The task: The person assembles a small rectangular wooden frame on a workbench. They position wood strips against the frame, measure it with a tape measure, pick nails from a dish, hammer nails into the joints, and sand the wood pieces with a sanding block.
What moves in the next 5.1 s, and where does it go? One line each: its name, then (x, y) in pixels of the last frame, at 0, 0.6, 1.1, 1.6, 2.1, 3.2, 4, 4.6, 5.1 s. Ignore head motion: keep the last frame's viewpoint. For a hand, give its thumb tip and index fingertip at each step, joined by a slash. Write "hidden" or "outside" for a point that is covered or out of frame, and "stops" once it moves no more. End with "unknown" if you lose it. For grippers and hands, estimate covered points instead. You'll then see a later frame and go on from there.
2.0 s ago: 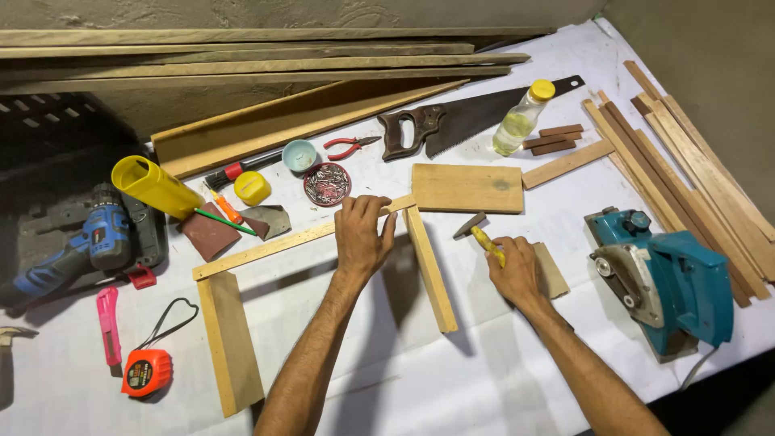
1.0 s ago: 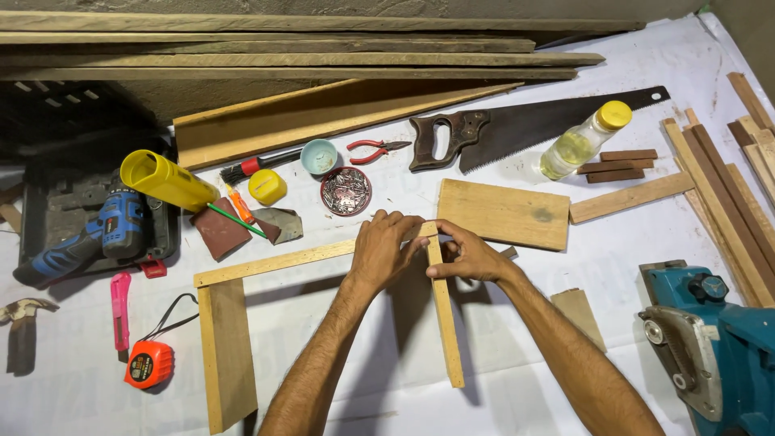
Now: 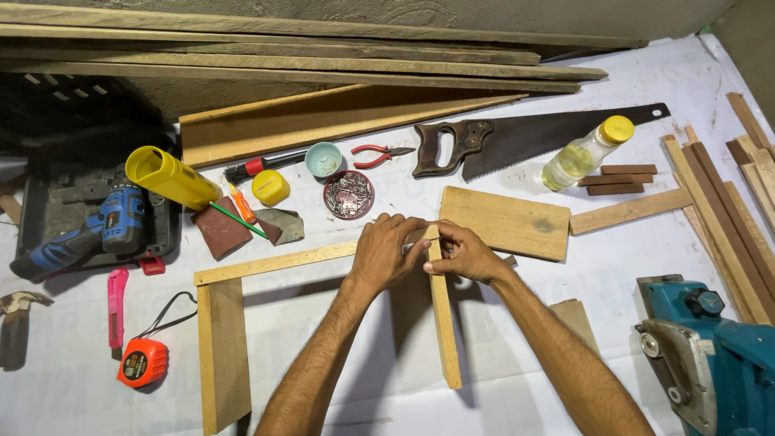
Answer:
orange tape measure: (143, 362) (143, 362) (143, 362) (143, 362) (143, 362) (113, 378) (244, 410) (459, 307) (477, 250)
left hand: (428, 243)/(423, 226) (428, 247)/(419, 233) (426, 244)/(416, 228) (404, 248)/(390, 219) (297, 311)/(277, 276) (78, 419)/(72, 395) (214, 408)/(204, 402) (220, 317)/(228, 315) (192, 301)/(189, 298)
right hand: (426, 270)/(417, 231) (429, 267)/(419, 233) (427, 268)/(426, 219) (471, 256)/(483, 225) (381, 316)/(386, 282) (118, 412)/(126, 359) outside (436, 334)/(427, 304) (462, 268)/(455, 252)

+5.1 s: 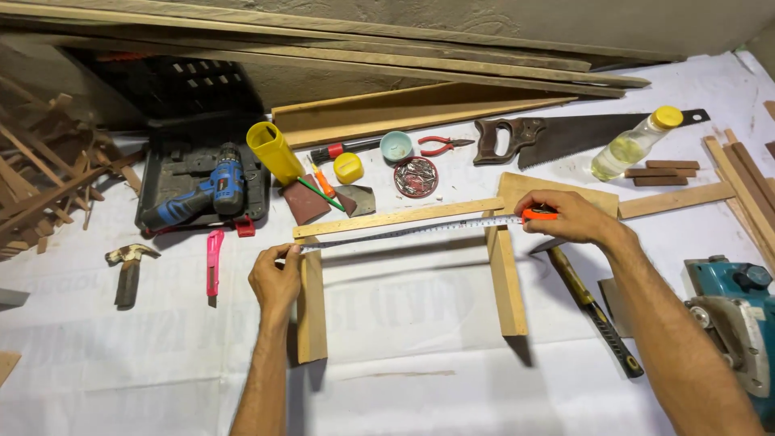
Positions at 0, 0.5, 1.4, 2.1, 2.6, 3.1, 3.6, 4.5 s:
orange tape measure: (540, 213) (546, 208) (572, 288) (569, 283) (571, 280) (537, 223) (558, 197) (551, 195)
left hand: (296, 247)/(291, 247) (298, 244)/(291, 245) (293, 318)/(288, 316) (296, 318)/(293, 320) (290, 315)/(286, 318) (273, 244)/(272, 246) (287, 229)/(285, 230) (290, 231)/(291, 233)
right hand: (527, 227)/(520, 216) (533, 220)/(525, 210) (554, 293)/(545, 280) (554, 286)/(547, 284) (554, 286)/(552, 286) (528, 234)/(525, 225) (550, 206)/(540, 197) (543, 205)/(534, 198)

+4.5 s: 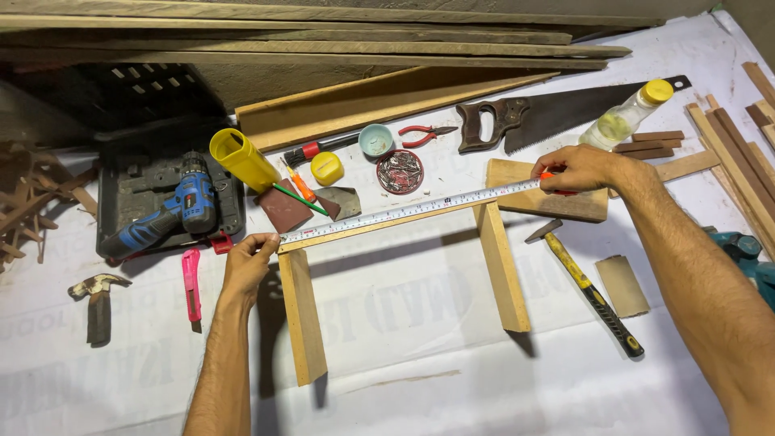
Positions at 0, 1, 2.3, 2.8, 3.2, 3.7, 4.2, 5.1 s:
orange tape measure: (555, 178) (586, 278) (593, 295) (298, 319) (197, 337) (216, 317) (208, 334) (228, 328)
left hand: (277, 237)/(278, 238) (284, 338)/(286, 340) (272, 363)/(274, 362) (217, 371)/(212, 367) (166, 357)/(158, 347) (186, 334)/(175, 330) (201, 336)/(192, 333) (500, 359)/(479, 296)
right hand: (546, 189)/(535, 181) (565, 288)/(572, 290) (573, 293)/(569, 292) (279, 389)/(276, 336) (191, 387)/(153, 345) (221, 334)/(187, 315) (218, 338)/(196, 302) (521, 347)/(554, 297)

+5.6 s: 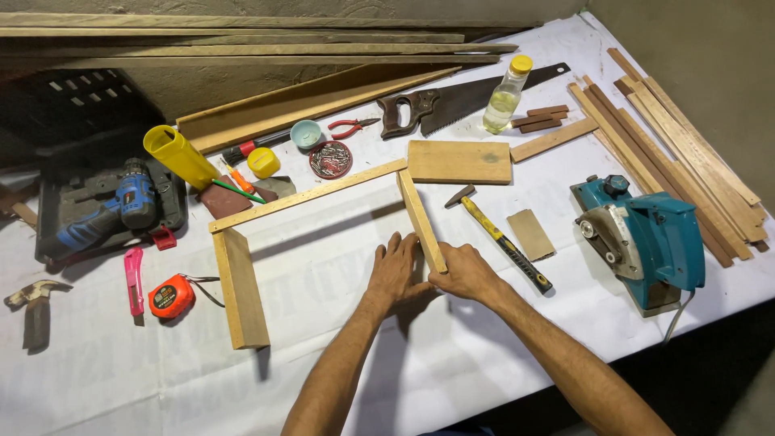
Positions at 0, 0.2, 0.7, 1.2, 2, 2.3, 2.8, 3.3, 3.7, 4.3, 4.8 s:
hammer with yellow and black handle: (500, 237) (500, 237) (500, 237) (500, 237) (500, 237) (500, 237) (500, 237) (500, 237) (500, 237) (500, 237) (487, 247)
small metal nail: hidden hidden hidden hidden hidden hidden hidden (312, 130) (349, 153) (432, 156) (399, 172)
left hand: (434, 291)/(414, 236) (429, 291)/(414, 237) (417, 286)/(394, 238) (312, 266)/(294, 240) (268, 178)/(255, 174) (272, 165)/(260, 163) (270, 163)/(260, 159) (276, 147)/(266, 125) (340, 155)/(337, 145) (429, 160)/(424, 146) (401, 174)/(398, 171)
right hand: (436, 274)/(440, 258) (437, 274)/(439, 259) (419, 263)/(444, 227) (351, 244)/(362, 221) (331, 168)/(331, 165) (333, 170)/(334, 165) (331, 172)/(339, 166) (315, 137)/(318, 140) (358, 148)/(359, 150) (444, 164)/(441, 164) (476, 248)/(486, 225)

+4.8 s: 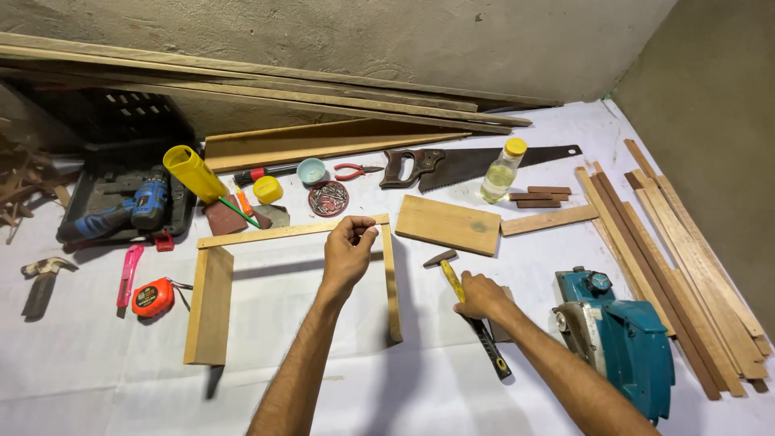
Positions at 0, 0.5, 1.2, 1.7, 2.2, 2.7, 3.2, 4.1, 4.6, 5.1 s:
hammer with yellow and black handle: (470, 311) (476, 282) (458, 252) (443, 243) (446, 251) (431, 252) (431, 255) stops
left hand: (375, 229)/(374, 225) (371, 213)/(370, 213) (380, 219)/(378, 217) (380, 222)/(377, 219) (381, 221)/(376, 219) (382, 222)/(375, 218) (380, 224)/(375, 219) stops
right hand: (453, 312)/(469, 289) (452, 271)/(458, 266) (436, 240)/(440, 236) (420, 235)/(420, 223) (422, 243)/(418, 228) (411, 247)/(398, 215) (410, 251)/(395, 221) (411, 249)/(397, 217) stops

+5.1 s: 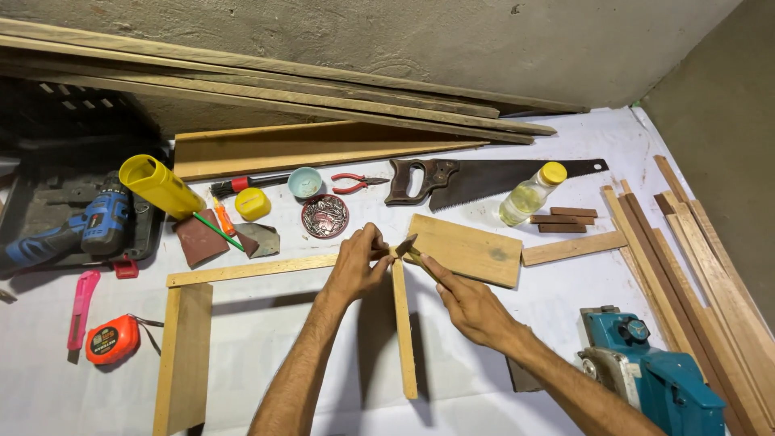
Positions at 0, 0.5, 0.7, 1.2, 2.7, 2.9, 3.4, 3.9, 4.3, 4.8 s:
orange tape measure: (113, 340) (113, 340) (113, 340) (113, 340) (113, 340) (113, 340) (116, 328) (77, 313) (158, 328) (230, 329)
hammer with yellow and black handle: (460, 294) (457, 295) (463, 288) (471, 290) (489, 276) stops
left hand: (391, 258)/(379, 243) (391, 255)/(377, 244) (390, 257)/(376, 245) (390, 258)/(376, 247) (204, 375)/(186, 390) (141, 375)/(120, 390) (135, 345)/(98, 314) (103, 323)/(55, 292) (167, 364)/(97, 336) (187, 332)/(212, 303)
right hand: (441, 290)/(425, 254) (434, 288)/(420, 253) (440, 282)/(429, 244) (452, 283)/(446, 256) (331, 334)/(328, 310) (259, 348)/(255, 326) (158, 353)/(161, 328) (198, 315)/(199, 305) (192, 307)/(180, 301) (192, 382)/(221, 283)

